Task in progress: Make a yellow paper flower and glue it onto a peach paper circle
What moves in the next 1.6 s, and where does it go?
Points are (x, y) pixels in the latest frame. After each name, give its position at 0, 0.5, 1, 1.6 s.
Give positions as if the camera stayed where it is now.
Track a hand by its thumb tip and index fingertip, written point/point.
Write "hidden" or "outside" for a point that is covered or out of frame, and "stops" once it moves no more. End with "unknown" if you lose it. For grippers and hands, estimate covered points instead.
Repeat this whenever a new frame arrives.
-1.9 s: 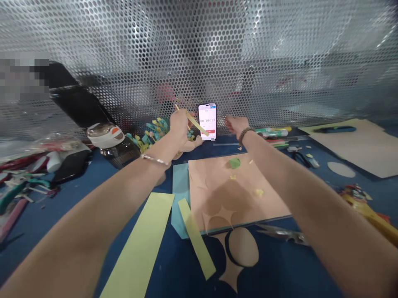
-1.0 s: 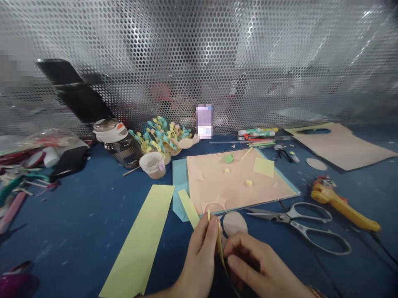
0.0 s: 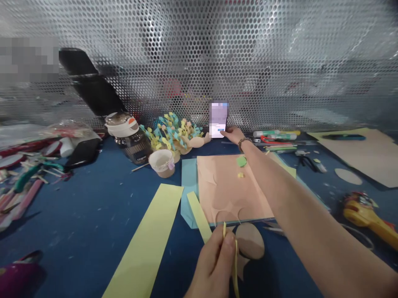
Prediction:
right hand: (224, 133)/(226, 130) (224, 132)/(226, 131) (223, 132)/(225, 130) (223, 119)/(224, 117)

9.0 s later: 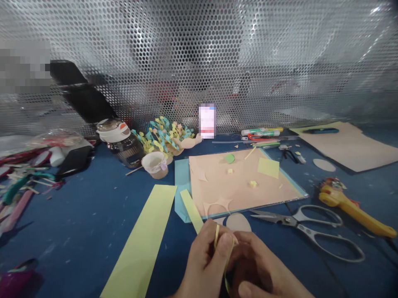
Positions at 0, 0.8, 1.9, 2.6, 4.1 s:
narrow yellow paper strip: (228, 277) (242, 267) (236, 237) (236, 233) (263, 272)
thin rolled yellow paper stick: (216, 236) (225, 249) (208, 230) (222, 222) (221, 229)
left hand: (229, 232)/(233, 248) (239, 250)/(248, 259) (227, 224)/(226, 233) (223, 222)/(228, 224) (238, 233)/(235, 245)
right hand: (245, 296)/(225, 247) outside/(230, 274) (237, 239)/(242, 251) (238, 237)/(240, 248) (240, 241)/(245, 257)

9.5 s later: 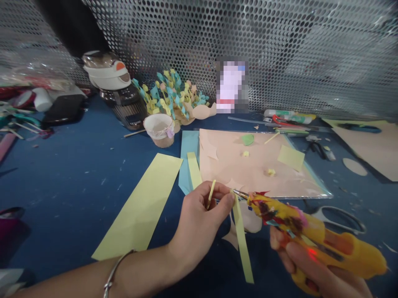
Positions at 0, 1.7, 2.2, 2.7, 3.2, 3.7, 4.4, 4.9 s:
narrow yellow paper strip: (242, 238) (245, 252) (245, 252) (247, 256) (247, 249) (252, 254) (253, 255) (265, 255)
thin rolled yellow paper stick: (211, 194) (208, 195) (208, 196) (209, 196) (211, 186) (223, 203) (232, 206) (235, 190)
yellow hot glue gun: (314, 234) (391, 251) stops
left hand: (233, 194)/(230, 198) (235, 198)/(229, 197) (236, 200)/(229, 196) (236, 200)/(231, 198) (230, 187)/(232, 189) (225, 184)/(242, 186) (235, 192)/(238, 185) (234, 195)/(246, 191)

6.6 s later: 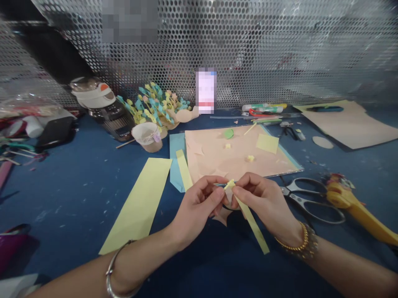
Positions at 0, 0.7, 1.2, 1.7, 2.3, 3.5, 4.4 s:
narrow yellow paper strip: (251, 219) (251, 219) (252, 219) (252, 219) (253, 219) (245, 217) (201, 184)
right hand: (231, 188)/(237, 196) (229, 188)/(236, 196) (229, 189)/(231, 189) (230, 191)/(231, 189) (229, 190)/(230, 188) (230, 184)/(226, 186) (230, 185)/(226, 185)

